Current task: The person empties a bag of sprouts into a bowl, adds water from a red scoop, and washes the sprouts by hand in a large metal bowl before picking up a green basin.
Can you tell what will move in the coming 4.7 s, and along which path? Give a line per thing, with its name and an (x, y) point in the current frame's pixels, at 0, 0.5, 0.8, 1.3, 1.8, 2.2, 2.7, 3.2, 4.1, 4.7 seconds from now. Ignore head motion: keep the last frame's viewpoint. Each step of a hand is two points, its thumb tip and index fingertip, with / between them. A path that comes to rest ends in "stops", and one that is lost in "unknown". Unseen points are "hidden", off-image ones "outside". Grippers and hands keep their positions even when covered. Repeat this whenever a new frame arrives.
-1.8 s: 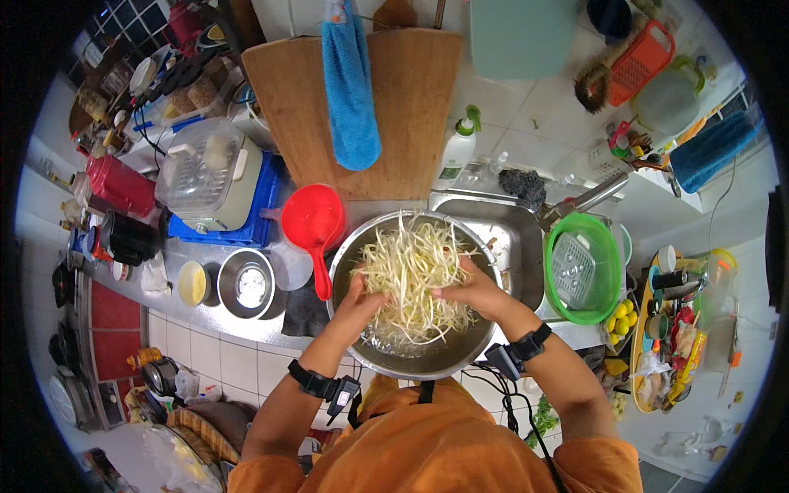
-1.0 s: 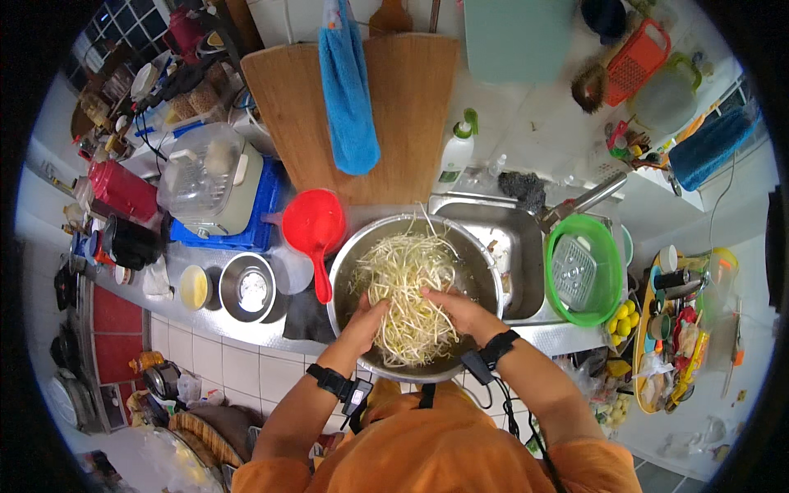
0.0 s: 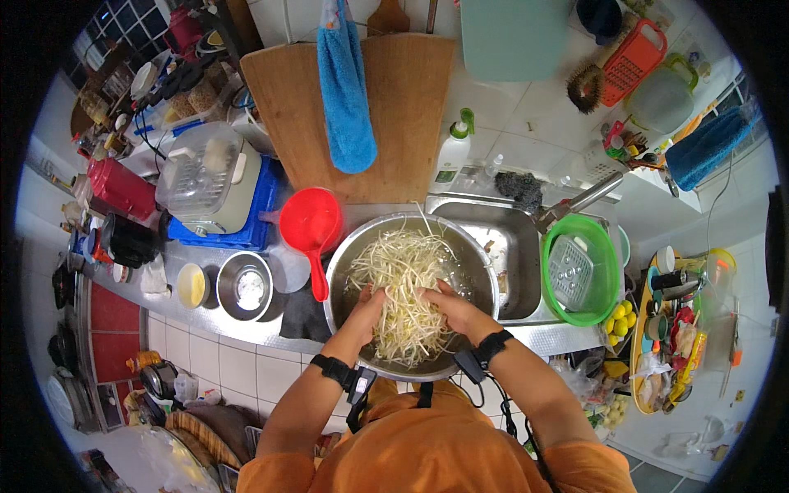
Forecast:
left hand: (386, 290)/(375, 285) (363, 294)/(364, 288) (371, 287)/(363, 287) (366, 285)/(369, 278) (370, 280)/(364, 282) (388, 300)/(371, 283) (365, 299)/(354, 285) (380, 301)/(373, 288) (393, 252)/(389, 242) (398, 300)/(393, 274)
right hand: (420, 291)/(436, 285) (455, 313)/(455, 279) (437, 287)/(458, 280) (433, 307)/(442, 264) (437, 282)/(454, 280) (426, 298)/(433, 279) (451, 295)/(459, 274) (429, 289)/(428, 281) (423, 261)/(420, 246) (413, 291)/(405, 276)

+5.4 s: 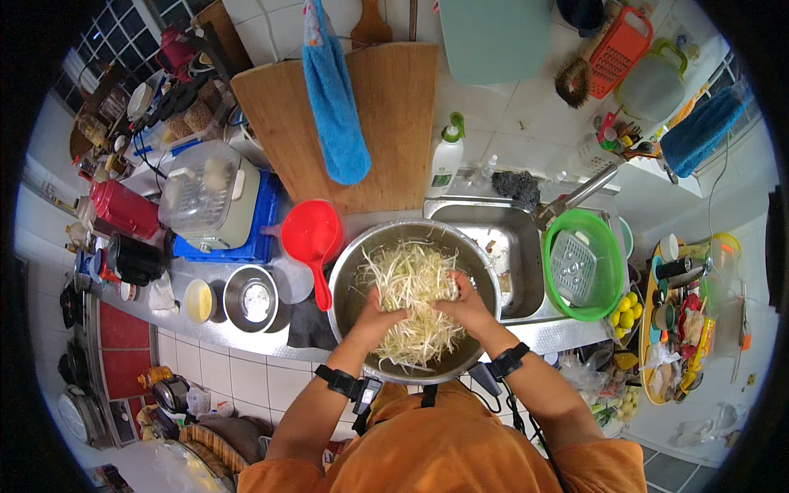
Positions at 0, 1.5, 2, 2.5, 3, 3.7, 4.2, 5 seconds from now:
left hand: (407, 314)/(388, 286) (391, 335)/(397, 308) (378, 331)/(386, 309) (404, 293)/(380, 284) (398, 298)/(380, 268) (365, 284)/(370, 288) (381, 300)/(374, 279) (373, 324)/(372, 301)
right hand: (435, 305)/(444, 276) (434, 332)/(418, 304) (452, 331)/(442, 310) (420, 294)/(451, 282) (420, 298)/(437, 260) (442, 295)/(465, 280) (432, 303)/(440, 284) (461, 316)/(460, 309)

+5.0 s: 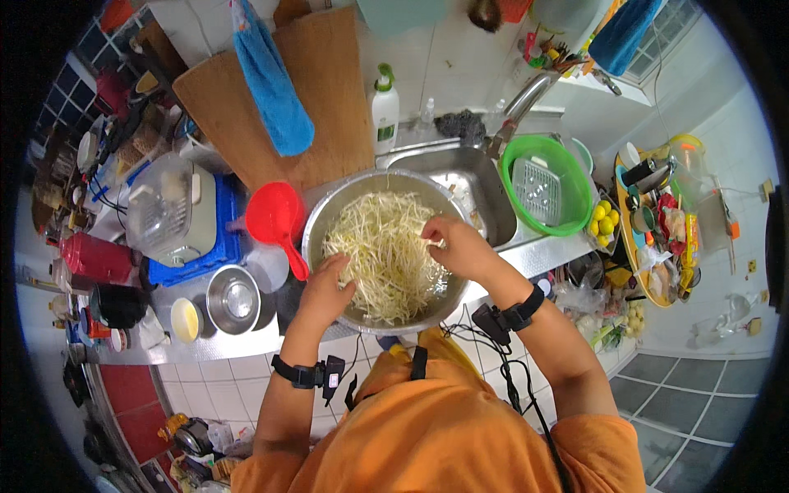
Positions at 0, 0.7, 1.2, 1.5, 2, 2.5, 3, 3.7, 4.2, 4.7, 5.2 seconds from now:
rectangular metal tray: (582, 271) (582, 271) (582, 271) (582, 271) (562, 268) (577, 273) (601, 307) (560, 272) (578, 325) (572, 281) (557, 284)
left hand: (353, 284)/(346, 262) (338, 283)/(333, 249) (348, 290)/(326, 275) (373, 297)/(345, 285) (370, 331)/(335, 321) (344, 354)/(308, 344) (352, 290)/(318, 264) (370, 272)/(321, 244) (359, 276)/(319, 245) (336, 288)/(307, 279) (368, 322)/(332, 325)
right hand: (435, 248)/(432, 241) (440, 279)/(426, 252) (594, 278)/(586, 271) (560, 282)/(558, 280) (551, 273)/(546, 272) (575, 297)/(575, 294) (613, 343)/(610, 340) (607, 331)/(602, 318) (616, 356)/(612, 352) (573, 302)/(572, 301) (564, 298)/(562, 298)

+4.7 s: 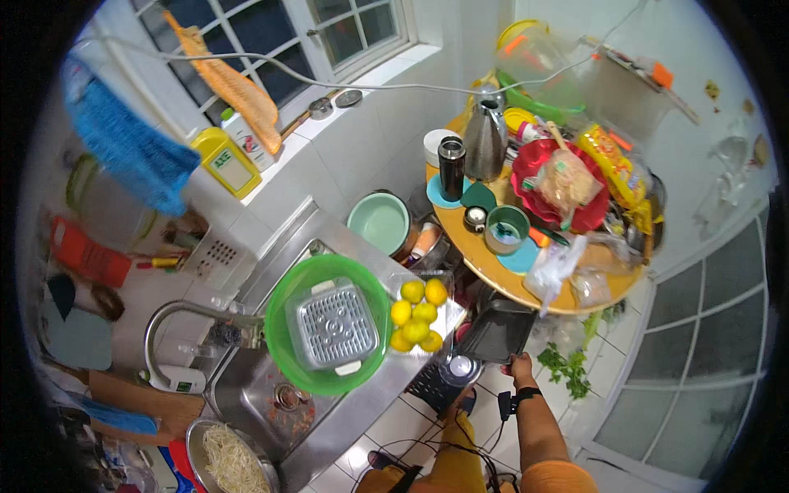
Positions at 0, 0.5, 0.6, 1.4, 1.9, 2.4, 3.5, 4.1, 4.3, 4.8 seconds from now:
rectangular metal tray: (498, 333) (499, 328) (500, 328) (478, 291) (478, 291) (478, 291) hidden hidden hidden hidden
pale green plastic basin: (378, 224) (378, 224) (378, 224) (378, 224) (386, 218) (384, 208) (167, 466) (138, 488) (134, 492) outside
left hand: (236, 488)/(220, 487) outside outside outside outside outside (246, 484)/(235, 479) (240, 491)/(231, 487) stops
right hand: (513, 356)/(513, 354) (515, 338)/(513, 339) (511, 343)/(509, 345) (430, 245)/(417, 233) (424, 225)/(413, 225) (421, 218)/(416, 216) outside outside outside outside

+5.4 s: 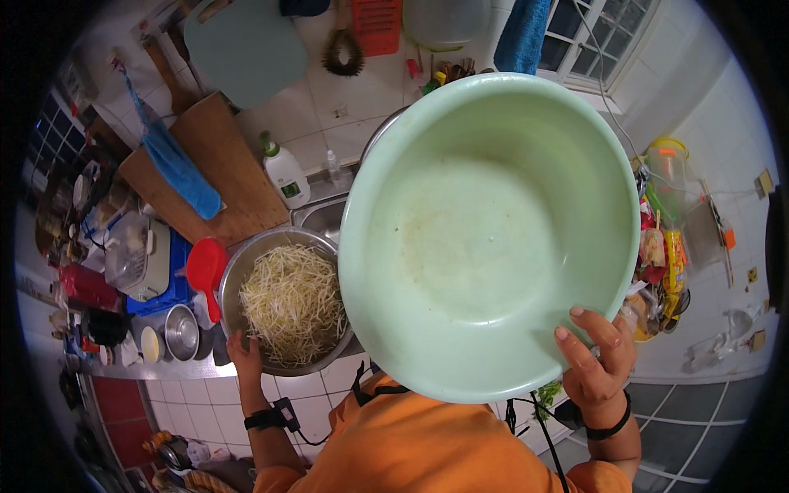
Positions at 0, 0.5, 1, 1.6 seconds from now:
pale green plastic basin: (488, 238) (456, 268) (390, 252) (392, 251)
left hand: (254, 340)/(239, 332) (257, 341)/(241, 331) (267, 356)/(250, 343) (267, 343)/(249, 327)
right hand: (571, 342)/(565, 333) (509, 304)/(499, 299) (417, 274)/(415, 271) (412, 276)/(407, 268)

